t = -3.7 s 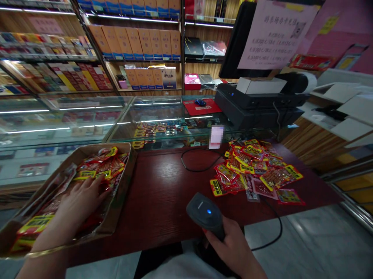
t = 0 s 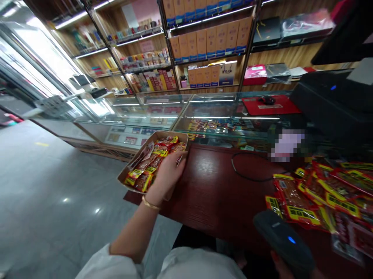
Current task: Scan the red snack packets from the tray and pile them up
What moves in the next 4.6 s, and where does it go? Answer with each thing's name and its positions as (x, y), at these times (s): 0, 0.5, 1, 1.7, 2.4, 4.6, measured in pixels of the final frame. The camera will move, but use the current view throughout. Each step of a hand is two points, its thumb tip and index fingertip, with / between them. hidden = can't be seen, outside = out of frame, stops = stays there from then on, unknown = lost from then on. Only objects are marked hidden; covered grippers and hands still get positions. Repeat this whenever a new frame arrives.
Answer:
gray handheld barcode scanner: hidden hidden hidden (274, 240) (275, 251) hidden
long red snack packet with yellow ends: hidden hidden (207, 179) (210, 188) (211, 199) (296, 189)
left hand: (187, 162)/(189, 155) (149, 162)/(149, 164) (202, 171)/(206, 174) (215, 179)/(223, 182) (218, 208)/(227, 194) (204, 171)/(209, 179)

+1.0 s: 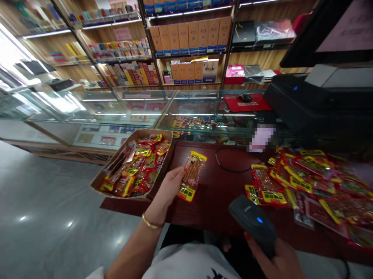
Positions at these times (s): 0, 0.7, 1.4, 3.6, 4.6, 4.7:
gray handheld barcode scanner: hidden (252, 224) (253, 233) hidden (248, 224) (252, 226)
long red snack packet with yellow ends: (192, 176) (195, 184) (196, 196) (269, 177) stops
small clear packet of dark red snack: hidden hidden hidden (190, 176) (206, 193) (206, 193)
left hand: (186, 168)/(190, 171) (200, 175)/(207, 177) (203, 203)/(211, 189) (188, 169)/(194, 175) (208, 200)/(214, 188) (208, 201)/(214, 188)

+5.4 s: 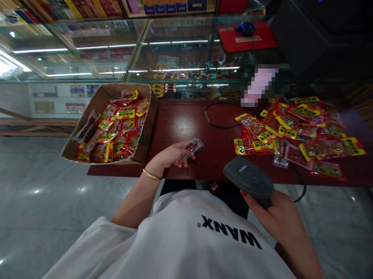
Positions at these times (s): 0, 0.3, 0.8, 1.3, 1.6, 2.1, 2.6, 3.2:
gray handheld barcode scanner: (249, 179) (251, 180) (267, 188) (248, 179) (230, 173) (231, 171) (240, 170) (240, 174)
small clear packet of dark red snack: (191, 150) (197, 150) (262, 117) (252, 122) stops
long red snack packet with yellow ends: hidden hidden hidden hidden hidden (100, 133) (171, 122) (182, 137)
left hand: (193, 156)/(198, 147) (198, 152)/(201, 147) (255, 126)/(259, 117) (154, 118)/(157, 108) (99, 132)/(100, 129) (105, 140)/(104, 137) (165, 117)/(168, 112) (182, 121)/(195, 133)
right hand: (245, 194)/(244, 192) (248, 194)/(247, 194) (261, 200)/(259, 199) (243, 190)/(242, 189) (227, 186)/(225, 179) (227, 183)/(225, 183) (236, 183)/(232, 181) (239, 187)/(233, 182)

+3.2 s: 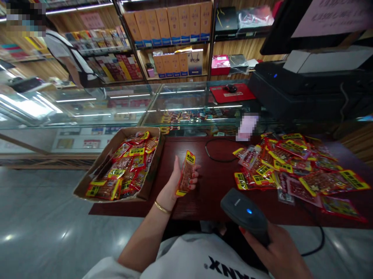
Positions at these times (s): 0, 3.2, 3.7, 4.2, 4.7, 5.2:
long red snack packet with yellow ends: (186, 174) (258, 159) stops
long red snack packet with yellow ends: hidden (142, 160) (192, 174) (183, 159) (183, 176) (176, 179)
left hand: (186, 157)/(198, 168) (133, 163)/(139, 157) (195, 179)/(195, 165) (181, 168)/(179, 160) (184, 165)/(183, 164) (182, 165)/(186, 165)

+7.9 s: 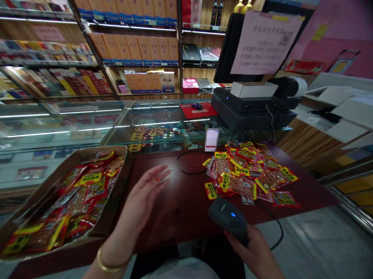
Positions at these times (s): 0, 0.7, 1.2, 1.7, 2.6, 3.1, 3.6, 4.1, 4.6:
gray handheld barcode scanner: (228, 217) (217, 220) (209, 222) (209, 225) (208, 223) (213, 220) (221, 223) stops
small red snack packet: hidden (96, 193) (100, 179) (170, 200) (157, 183) (160, 183) (177, 181) (177, 181) (181, 180)
left hand: (160, 181)/(162, 170) (106, 202)/(110, 183) (103, 194)/(108, 178) (159, 206)/(166, 193) (162, 191)/(160, 186) (163, 190)/(162, 186) (179, 189)/(178, 185) (179, 189)/(177, 186) (183, 187)/(184, 182)

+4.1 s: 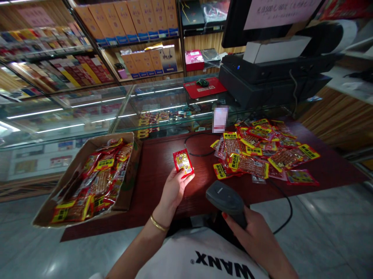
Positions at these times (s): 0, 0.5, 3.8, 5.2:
gray handheld barcode scanner: (226, 200) (228, 199) hidden (226, 208)
small red snack packet: (183, 163) (187, 162) (257, 149) (257, 149)
slim red snack packet with yellow ends: hidden hidden (167, 175) (176, 178)
left hand: (185, 170)/(184, 167) (189, 168)/(190, 163) (147, 185)/(155, 176) (173, 187)/(176, 173)

